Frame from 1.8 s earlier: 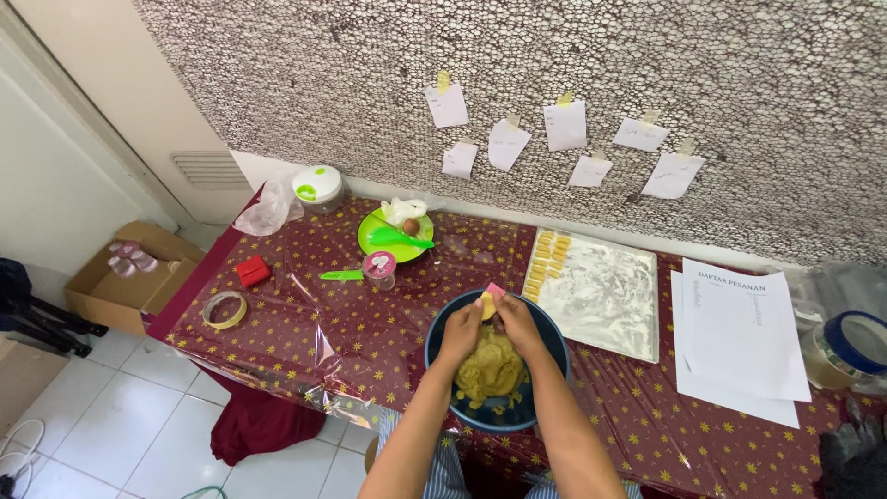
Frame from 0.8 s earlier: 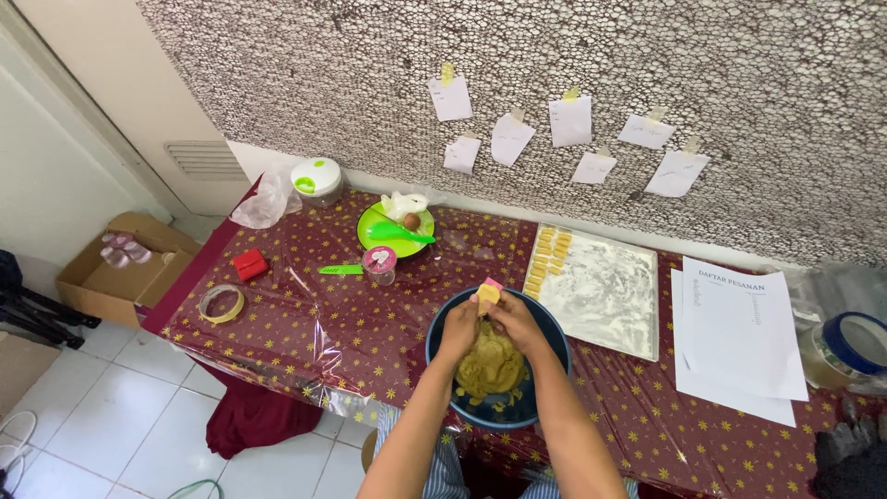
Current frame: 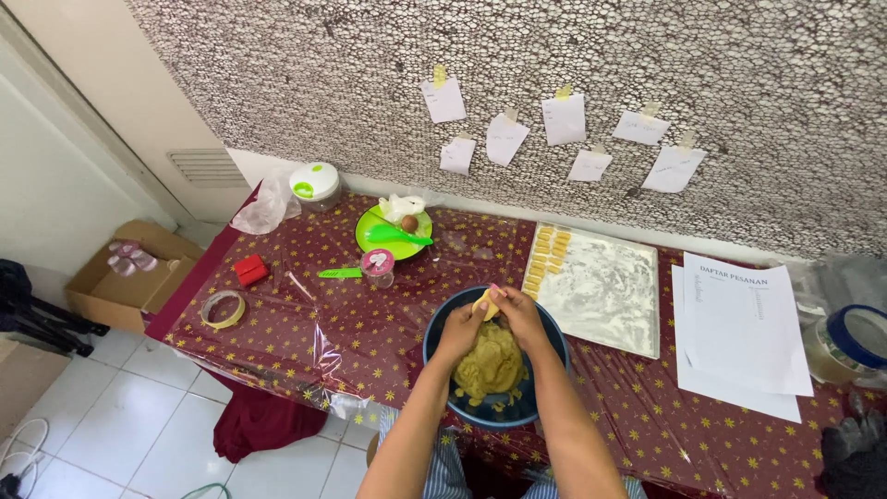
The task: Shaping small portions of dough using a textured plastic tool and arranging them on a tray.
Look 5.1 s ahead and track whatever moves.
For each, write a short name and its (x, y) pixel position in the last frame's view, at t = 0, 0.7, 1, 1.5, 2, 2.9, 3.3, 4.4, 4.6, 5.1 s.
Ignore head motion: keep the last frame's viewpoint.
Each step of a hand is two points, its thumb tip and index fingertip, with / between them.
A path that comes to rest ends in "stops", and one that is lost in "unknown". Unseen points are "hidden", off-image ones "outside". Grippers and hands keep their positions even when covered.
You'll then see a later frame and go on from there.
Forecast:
left hand: (485, 304)/(488, 321) (489, 308)/(493, 322) (492, 313)/(495, 325) (492, 315)/(494, 324) (489, 309)/(492, 331) (468, 301)/(480, 326) stops
right hand: (493, 290)/(491, 298) (498, 291)/(495, 293) (496, 293)/(492, 292) (494, 298)/(497, 307) (500, 293)/(499, 302) (502, 291)/(496, 300) (511, 284)/(499, 299) (480, 313)/(481, 305) (487, 301)/(486, 304) (492, 294)/(494, 307)

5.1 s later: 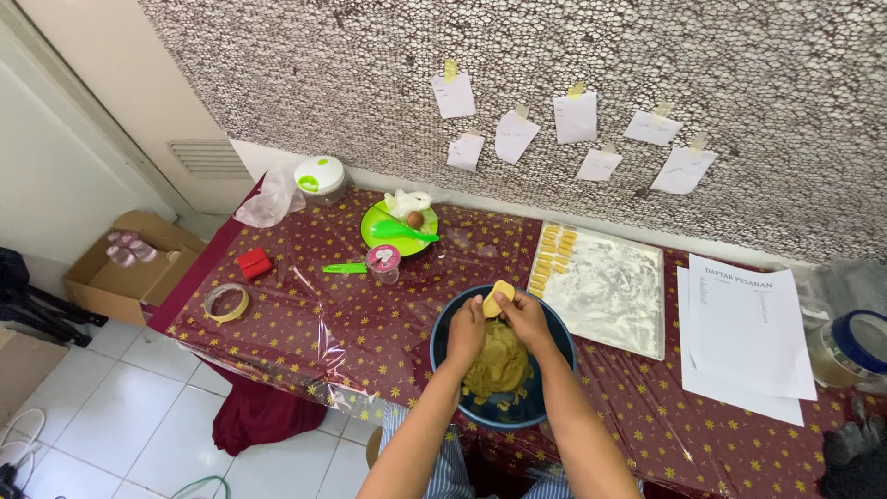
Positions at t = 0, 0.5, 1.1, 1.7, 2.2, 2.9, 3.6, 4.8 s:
left hand: (472, 298)/(485, 312) (471, 297)/(483, 309) (490, 307)/(499, 318) (493, 315)/(495, 319) (489, 313)/(498, 319) (489, 312)/(493, 323) (495, 315)/(501, 321) (502, 322)/(508, 333)
right hand: (496, 293)/(498, 306) (487, 302)/(493, 310) (505, 285)/(497, 295) (484, 299)/(487, 303) (496, 290)/(494, 304) (486, 302)/(489, 302) (502, 283)/(498, 304) (526, 275)/(510, 299)

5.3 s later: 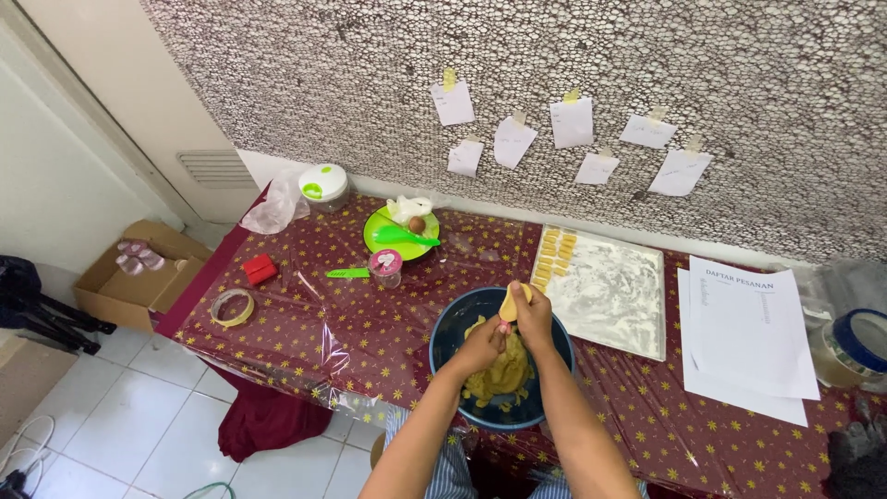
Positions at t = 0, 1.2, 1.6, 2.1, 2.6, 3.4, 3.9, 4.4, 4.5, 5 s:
right hand: (513, 282)/(512, 304) (504, 285)/(505, 306) (522, 279)/(512, 300) (521, 275)/(508, 295) (498, 288)/(500, 303) (488, 301)/(495, 309) (493, 290)/(497, 310) (502, 286)/(499, 304) (498, 290)/(500, 306) (506, 286)/(499, 300)

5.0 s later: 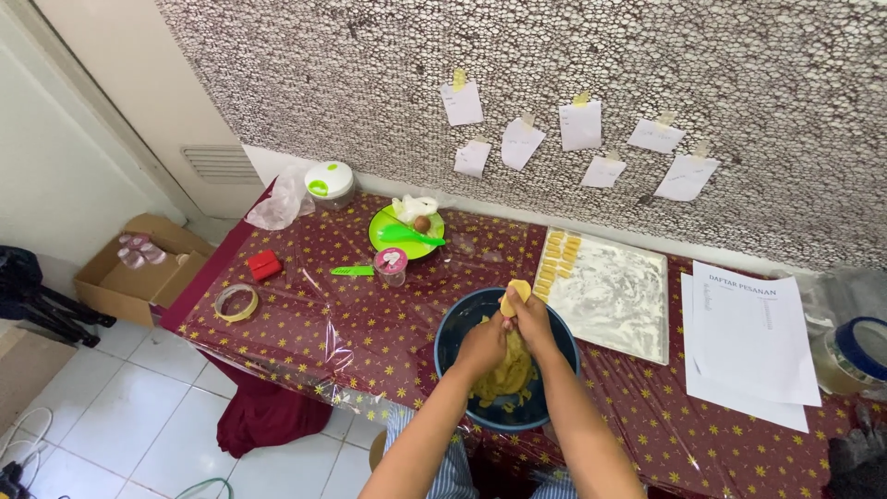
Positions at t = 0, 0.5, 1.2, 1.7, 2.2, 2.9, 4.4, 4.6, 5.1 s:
pink plastic dough mold: (511, 305) (515, 307) (510, 311) (510, 313) (506, 311) (494, 300) (503, 297) (510, 304) (502, 316)
small portion of yellow dough: (516, 297) (517, 302) (513, 306) (512, 307) (509, 304) (497, 292) (505, 289) (513, 296) (502, 309)
left hand: (506, 325)/(506, 324) (507, 329)/(503, 330) (506, 329)/(505, 332) (501, 328)/(503, 334) (496, 324)/(502, 335) (490, 317)/(498, 329) (502, 314)/(509, 325) (505, 322)/(507, 334) (496, 332)/(508, 348)
right hand: (509, 288)/(501, 302) (521, 284)/(511, 302) (523, 282)/(516, 292) (520, 282)/(516, 294) (521, 281)/(512, 288) (503, 293)/(502, 299) (518, 273)/(500, 296) (538, 275)/(514, 296) (526, 283)/(506, 306)

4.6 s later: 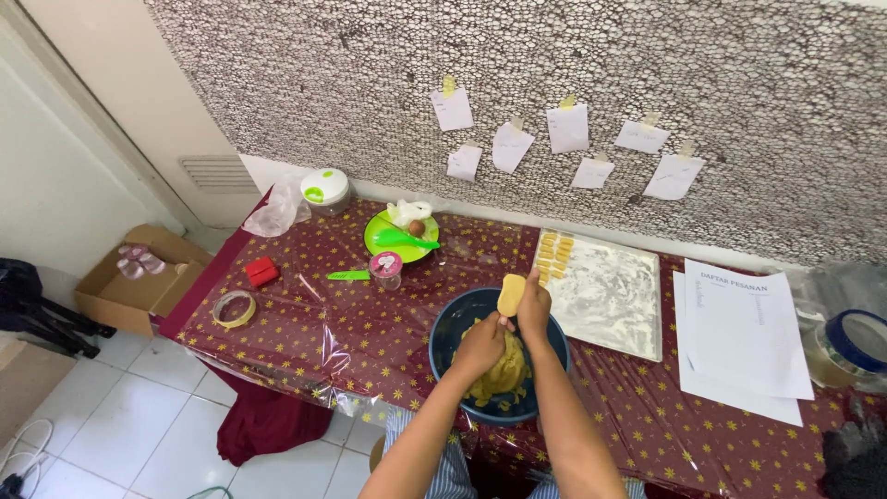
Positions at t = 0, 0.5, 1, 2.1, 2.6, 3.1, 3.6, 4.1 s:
pink plastic dough mold: (507, 302) (500, 314) (490, 314) (498, 319) stops
small portion of yellow dough: (510, 294) (500, 307) (490, 306) (499, 310) stops
left hand: (502, 320)/(505, 332) (494, 330)/(507, 346) (489, 328)/(500, 344) (494, 332)/(502, 349) (500, 335)/(511, 351) stops
right hand: (535, 273)/(512, 294) (523, 281)/(504, 304) (504, 283)/(492, 310) (522, 283)/(507, 304) (533, 281)/(511, 306) (532, 280)/(509, 304) (501, 289)/(499, 301) (518, 285)/(508, 310)

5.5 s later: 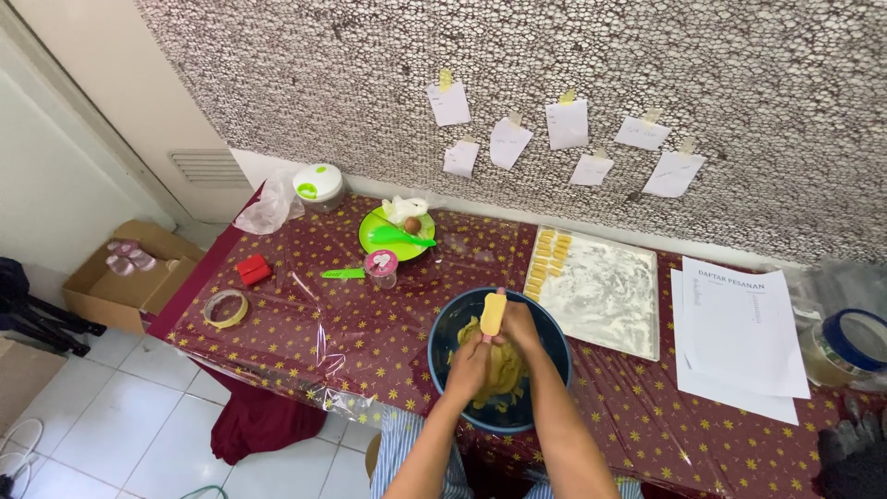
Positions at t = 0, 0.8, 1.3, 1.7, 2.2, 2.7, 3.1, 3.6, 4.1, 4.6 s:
pink plastic dough mold: (491, 320) (482, 322) (459, 318) (461, 318) (457, 321) (447, 317) (447, 317) (447, 318) (440, 314) (439, 316)
small portion of yellow dough: (492, 313) (488, 314) (485, 321) (480, 342) (479, 341) (472, 334) (472, 333) stops
left hand: (490, 339)/(495, 339) (478, 337)/(484, 343) (461, 316)/(459, 321) (462, 321)/(465, 316) (457, 320)/(461, 315) (448, 315)/(451, 312) (448, 315)/(451, 310) (447, 315)/(450, 311) (439, 311)/(442, 308) (439, 313)/(441, 306)
right hand: (495, 298)/(488, 315) (500, 291)/(496, 303) (498, 294)/(494, 310) (469, 321)/(480, 337) (470, 314)/(482, 339) (469, 318)/(478, 338) (473, 310)/(477, 335) (468, 317)/(478, 337) (471, 316)/(475, 333) (474, 309)/(479, 333)

